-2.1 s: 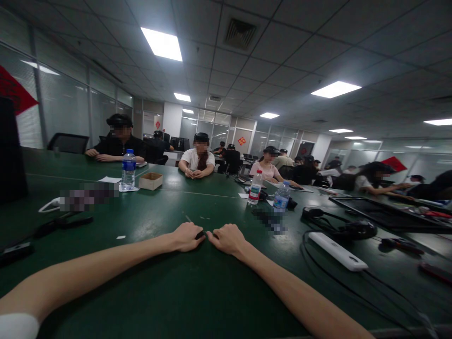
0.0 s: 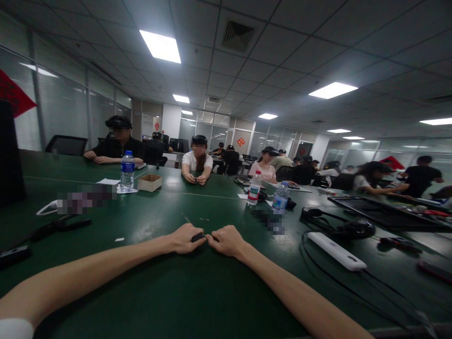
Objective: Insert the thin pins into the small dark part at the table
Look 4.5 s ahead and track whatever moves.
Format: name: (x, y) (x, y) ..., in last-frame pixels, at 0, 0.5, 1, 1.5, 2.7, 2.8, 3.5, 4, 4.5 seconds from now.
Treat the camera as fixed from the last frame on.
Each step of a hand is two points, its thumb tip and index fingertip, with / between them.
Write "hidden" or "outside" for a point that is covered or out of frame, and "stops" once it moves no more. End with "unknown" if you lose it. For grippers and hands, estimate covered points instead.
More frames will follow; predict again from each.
right hand: (208, 237)/(218, 242) (207, 236)/(218, 241) (206, 237)/(217, 241) (206, 237)/(216, 242) (204, 239)/(213, 243) (208, 236)/(217, 241) (208, 234)/(217, 239) (206, 236)/(216, 242) (200, 243)/(208, 247)

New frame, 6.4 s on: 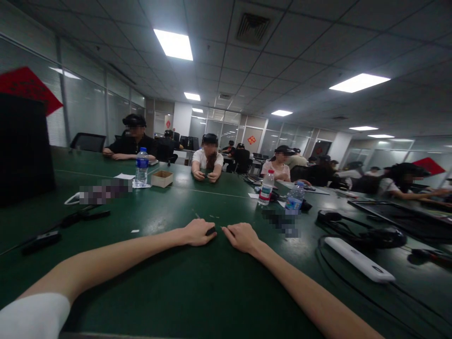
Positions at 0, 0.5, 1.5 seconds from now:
right hand: (224, 229)/(231, 236) (222, 230)/(230, 239) (217, 234)/(224, 228)

